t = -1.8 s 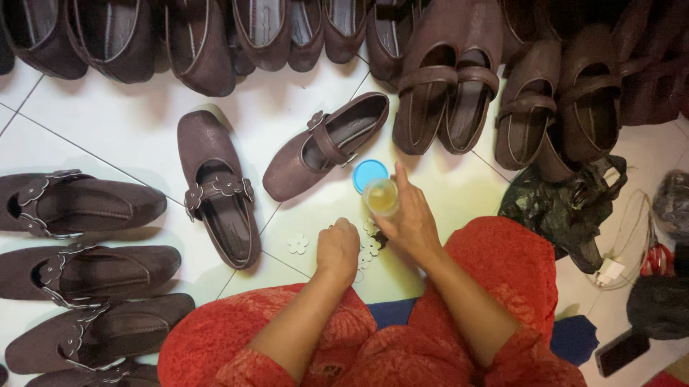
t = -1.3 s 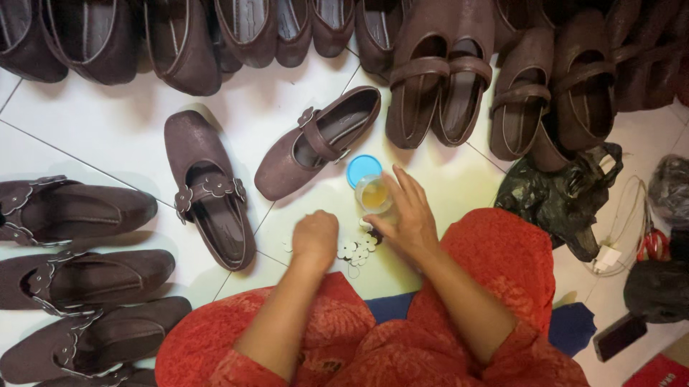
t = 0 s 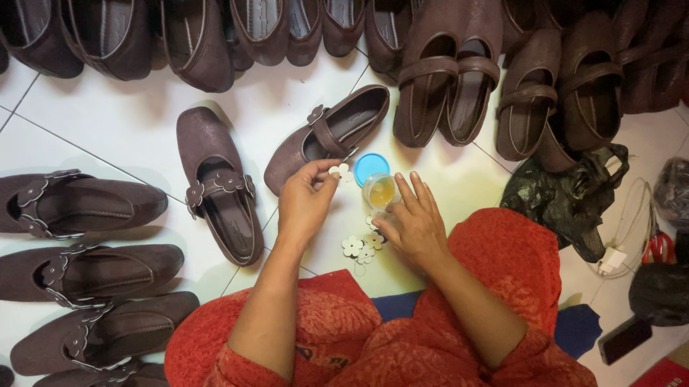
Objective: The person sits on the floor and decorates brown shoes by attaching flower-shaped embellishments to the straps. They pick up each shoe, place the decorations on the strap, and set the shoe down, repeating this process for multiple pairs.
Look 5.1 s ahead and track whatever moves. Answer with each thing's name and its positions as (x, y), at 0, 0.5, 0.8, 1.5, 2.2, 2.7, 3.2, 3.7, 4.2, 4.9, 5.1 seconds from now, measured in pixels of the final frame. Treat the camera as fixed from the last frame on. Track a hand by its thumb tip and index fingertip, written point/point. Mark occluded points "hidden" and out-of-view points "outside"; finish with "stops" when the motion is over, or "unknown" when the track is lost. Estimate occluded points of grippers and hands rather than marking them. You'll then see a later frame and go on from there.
brown strap shoe: (326, 138) (326, 138) (326, 138) (326, 138) (326, 138) (326, 138) (329, 136) (338, 183) (332, 179) stops
flower-shaped embellishment: (340, 173) (354, 178) (358, 182) (357, 187) (364, 195) (363, 197) (375, 158) (352, 172) (342, 170) (334, 166) (334, 167)
left hand: (336, 177)/(335, 165) (344, 181)/(341, 156) (347, 187)/(348, 159) (344, 191)/(337, 155) (348, 197)/(342, 160) (350, 197)/(355, 175) (333, 167)/(329, 161) (331, 200)/(333, 190) (325, 197)/(329, 185) stops
right hand: (376, 224)/(390, 211) (382, 203)/(365, 188) (375, 198)/(362, 182) (373, 210)/(357, 191) (389, 194)/(387, 161) (375, 200)/(385, 158) (387, 162)/(406, 117) (368, 166)/(359, 114) (354, 165)/(339, 120) (343, 158)/(318, 119) (344, 159)/(320, 120)

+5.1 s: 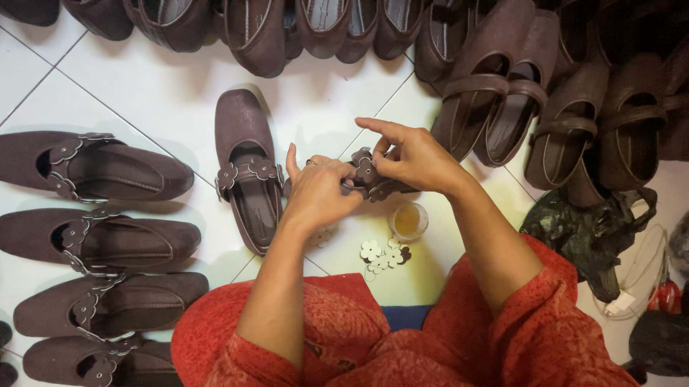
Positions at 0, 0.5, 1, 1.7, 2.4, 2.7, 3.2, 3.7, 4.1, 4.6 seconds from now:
brown strap shoe: (364, 181) (366, 184) (366, 184) (367, 185) (366, 184) (365, 184) (365, 186) (365, 184) (366, 183) (366, 152)
flower-shaped embellishment: (366, 170) (365, 170) (364, 171) (364, 177) (369, 184) (369, 184) (373, 184) (373, 185) (373, 183) (373, 174)
left hand: (356, 197)/(355, 184) (364, 181)/(354, 183) (363, 182)/(355, 186) (364, 189)/(357, 190) (360, 189)/(356, 193) (360, 185)/(357, 191) (361, 167)/(358, 179) (363, 165)/(360, 175) (362, 165)/(359, 174) (358, 166)/(358, 165)
right hand: (379, 163)/(360, 120) (379, 167)/(360, 122) (377, 168)/(361, 125) (367, 181)/(373, 117) (372, 195)/(382, 120) (374, 201)/(375, 121) (377, 215)/(385, 121) (377, 211)/(377, 130) (382, 210)/(371, 138) (377, 185)/(384, 124)

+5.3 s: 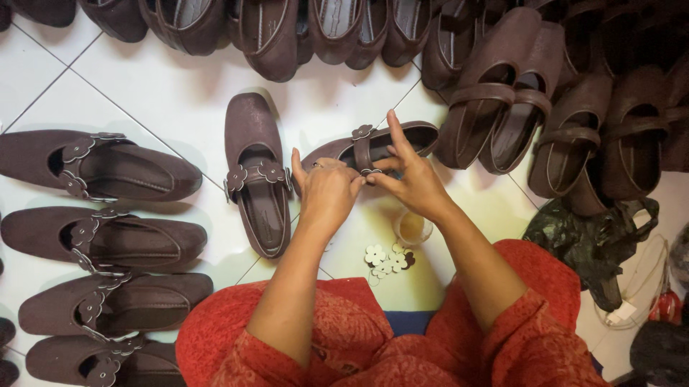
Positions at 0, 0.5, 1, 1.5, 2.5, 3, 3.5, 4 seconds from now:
brown strap shoe: (368, 154) (368, 153) (368, 152) (362, 154) (360, 169) (363, 163) (365, 156) (365, 143)
flower-shaped embellishment: (370, 172) (371, 171) (372, 171) (371, 173) hidden hidden (371, 132) (364, 122)
left hand: (362, 180)/(358, 180) (365, 179)/(357, 178) (350, 176)/(351, 166) (344, 156)/(338, 141) (341, 143)/(340, 130) (352, 196)/(356, 163) (364, 181)/(355, 171) (367, 177)/(360, 168)
right hand: (371, 179)/(396, 110) (372, 178)/(400, 112) (368, 175)/(396, 112) (369, 183)/(394, 112) (348, 156)/(334, 97) (361, 155)/(363, 85) (453, 234)/(486, 196) (422, 249)/(438, 208)

